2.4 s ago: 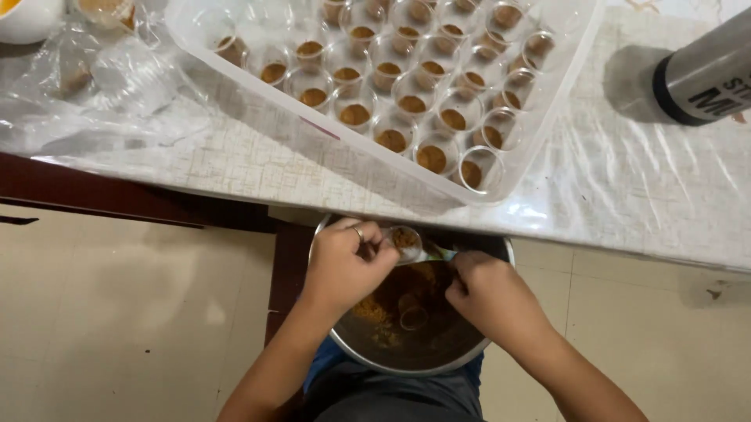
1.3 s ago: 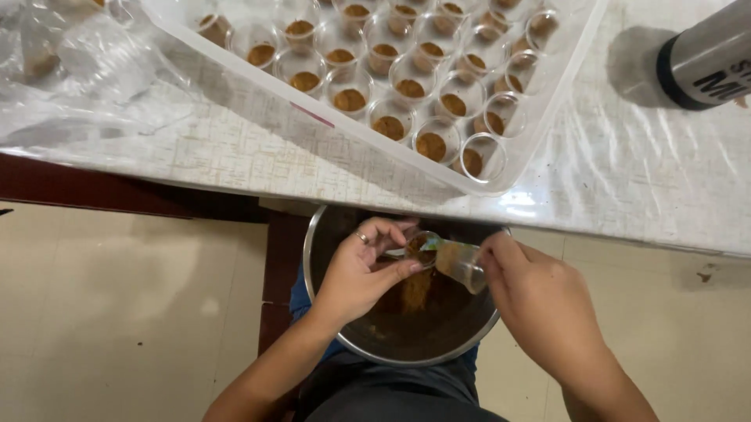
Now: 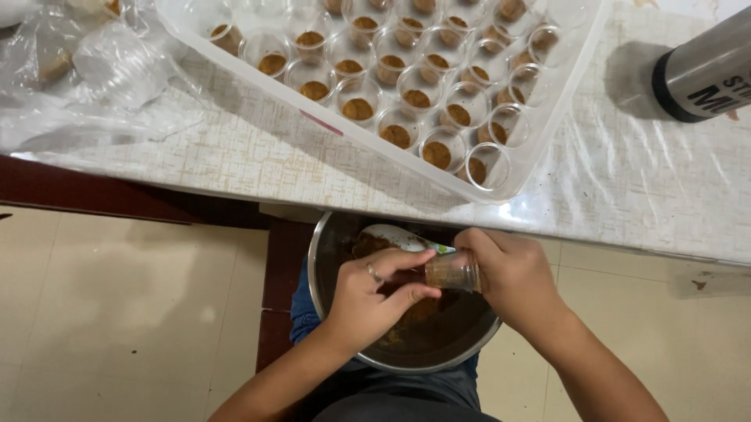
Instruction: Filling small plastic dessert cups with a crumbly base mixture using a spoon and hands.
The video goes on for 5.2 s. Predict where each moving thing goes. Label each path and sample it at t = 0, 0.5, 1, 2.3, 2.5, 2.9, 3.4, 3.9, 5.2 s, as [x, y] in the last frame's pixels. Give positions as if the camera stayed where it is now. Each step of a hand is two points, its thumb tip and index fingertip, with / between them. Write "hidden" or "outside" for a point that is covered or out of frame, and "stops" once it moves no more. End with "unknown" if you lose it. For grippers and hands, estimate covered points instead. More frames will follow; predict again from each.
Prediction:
clear plastic dessert cup: [444, 271] [414, 301] [414, 308] [422, 297] [435, 299] [447, 282] [392, 256] outside hidden
small crumb-coated tamping cup: [462, 272] [431, 307] [424, 310] hidden hidden [464, 288] [463, 293] [422, 325] [393, 295]
small gold spoon: hidden hidden hidden hidden hidden hidden [407, 295] [407, 295] [379, 254]
left hand: [431, 290]/[433, 254] [370, 236]/[406, 217] [399, 331]/[408, 244] [410, 301]/[432, 233] [449, 325]/[473, 277] [440, 305]/[470, 257] [396, 284]/[386, 248] outside [285, 249]/[269, 222]
right hand: [467, 257]/[463, 244] [447, 283]/[441, 276] [414, 299]/[412, 279] [424, 285]/[412, 272] [433, 303]/[413, 286] [478, 268]/[469, 255] [466, 281]/[460, 284] [420, 309]/[428, 306] [438, 281]/[434, 268]

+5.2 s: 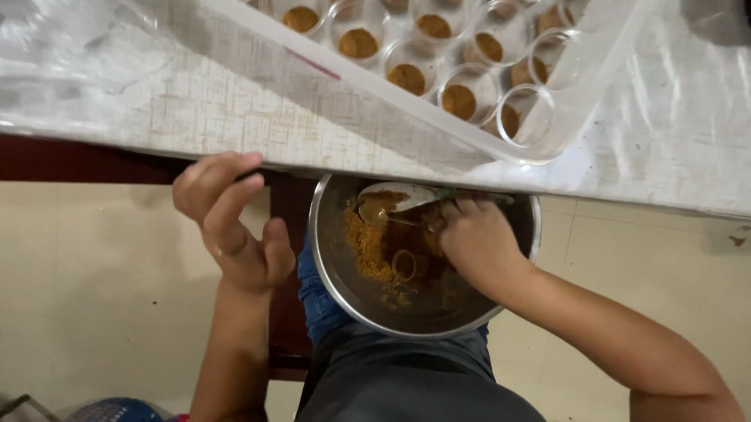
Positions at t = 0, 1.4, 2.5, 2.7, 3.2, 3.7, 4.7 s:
small gold spoon: [390, 218] hidden hidden hidden [447, 228] [446, 234] [437, 224]
left hand: [278, 212]/[257, 181] [343, 205]/[348, 193] [343, 208]/[347, 198] [342, 208]/[348, 200] [344, 207]/[350, 199] [328, 229]/[331, 225] [332, 216]/[336, 211]
right hand: [452, 240]/[448, 226] [458, 185]/[456, 163] [466, 213]/[460, 205] [476, 215]/[473, 202] [466, 242]/[457, 229] [506, 237]/[468, 225] [478, 263]/[473, 253]

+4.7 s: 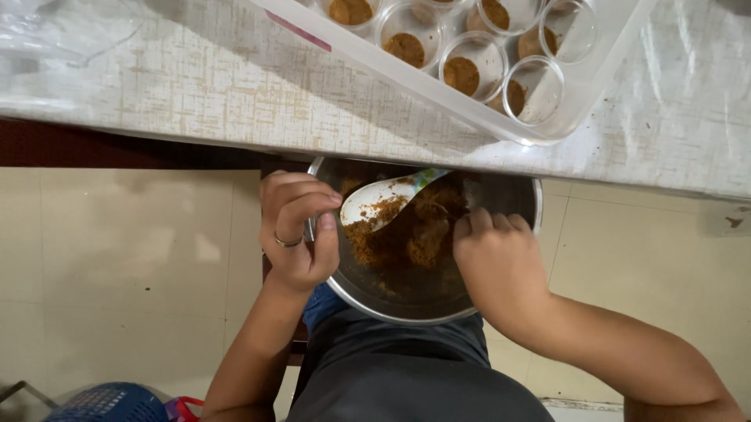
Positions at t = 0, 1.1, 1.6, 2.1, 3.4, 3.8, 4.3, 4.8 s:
clear plastic dessert cup: hidden hidden hidden hidden hidden [435, 217] [431, 198] [390, 184]
small gold spoon: [444, 215] [426, 250] [440, 249] [445, 246] [459, 226] [483, 206] [497, 192] hidden
left hand: [328, 206]/[333, 201] [265, 190]/[264, 194] unknown
right hand: [480, 252]/[475, 242] [499, 256]/[457, 245] [507, 266]/[471, 249] [510, 262]/[474, 243] [528, 250]/[496, 225] [530, 243]/[515, 223] [541, 238]/[530, 212] [426, 249]/[427, 224]

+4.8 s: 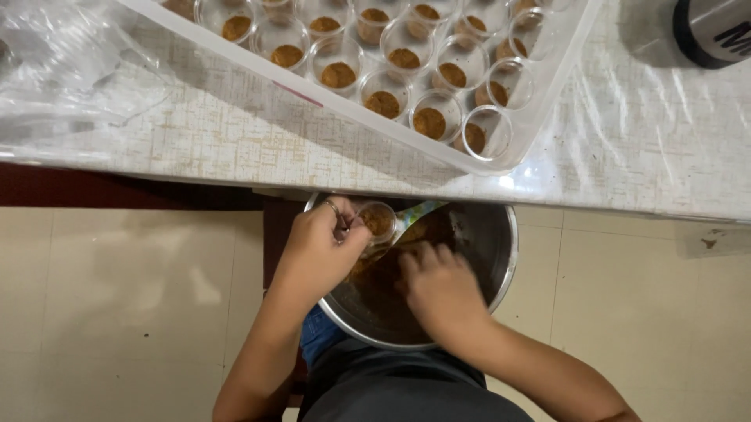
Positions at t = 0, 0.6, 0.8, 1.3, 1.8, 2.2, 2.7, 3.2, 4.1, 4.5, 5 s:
clear plastic dessert cup: [375, 223] [397, 248] [381, 239] [378, 247] [373, 238] [380, 248] [377, 253] [403, 263] [434, 305] [434, 288] [449, 274]
small crumb-coated tamping cup: hidden hidden [424, 271] [435, 257] [451, 264] [465, 283] [435, 270] [425, 263] [452, 306] [448, 286] [468, 272]
left hand: [365, 229]/[354, 228] [391, 235]/[380, 236] [379, 224]/[384, 215] [354, 222]/[382, 231] [357, 220]/[381, 223] [366, 227]/[390, 230] [361, 236]/[386, 236] [371, 235]/[404, 240] [403, 246]/[446, 231] [401, 263]/[418, 217] [419, 257]/[423, 209]
right hand: [414, 282]/[414, 259] [426, 277]/[418, 263] [434, 269]/[429, 247] [454, 254]/[455, 241] [460, 266]/[481, 282] [464, 274]/[486, 293] [453, 269]/[467, 270] [433, 247]/[429, 237] [451, 277]/[455, 287] [431, 270]/[437, 264] [461, 252]/[468, 251]

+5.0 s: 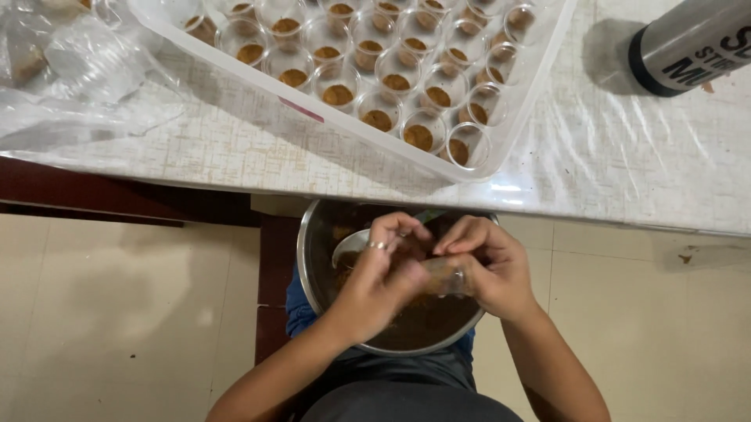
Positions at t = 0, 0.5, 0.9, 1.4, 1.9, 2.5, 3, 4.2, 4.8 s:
clear plastic dessert cup: [437, 277] [414, 265] [313, 185] outside hidden hidden hidden hidden hidden
small crumb-coated tamping cup: [455, 277] [497, 277] [420, 312] [412, 305] [405, 271] stops
small gold spoon: hidden hidden [370, 269] [370, 269] [370, 269] [369, 262] hidden [419, 280] [415, 273]
left hand: [408, 258]/[413, 216] [413, 291]/[410, 237] [334, 202]/[309, 152] outside [216, 15]/outside [314, 245]/[327, 235] [332, 242]/[334, 229] [321, 239]/[326, 224] [323, 235]/[329, 223]
right hand: [448, 257]/[454, 256] [504, 259]/[510, 255] [416, 311]/[409, 295] [410, 326]/[412, 301] [453, 292]/[432, 277] [411, 263]/[409, 262] [447, 257]/[444, 256] [466, 281]/[448, 272] [459, 271]/[452, 267]

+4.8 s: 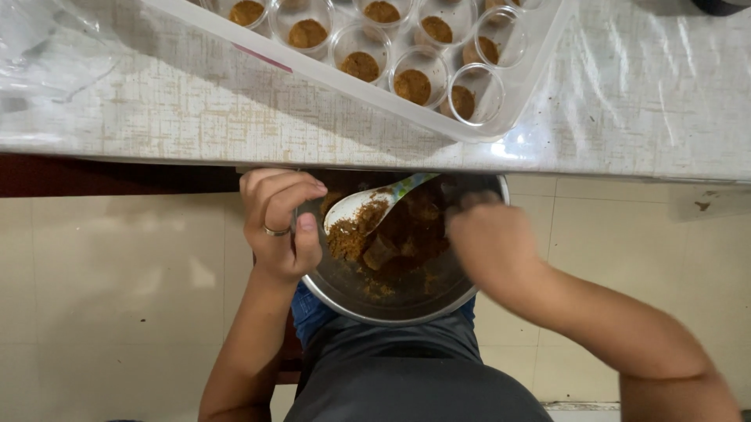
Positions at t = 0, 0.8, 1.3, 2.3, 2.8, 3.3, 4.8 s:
small gold spoon: [419, 239] [415, 229] [397, 245] [408, 236] [418, 246] [421, 246] [474, 224]
left hand: [310, 206]/[316, 191] [311, 205]/[317, 192] [306, 210]/[315, 193] [303, 209]/[312, 194] [193, 29]/outside outside [422, 274]/[408, 194]
right hand: [468, 233]/[460, 228] [441, 236]/[440, 238] [440, 245]/[432, 241] [461, 236]/[448, 233] [474, 246]/[456, 237] [472, 250]/[456, 239] [519, 248]/[507, 232]

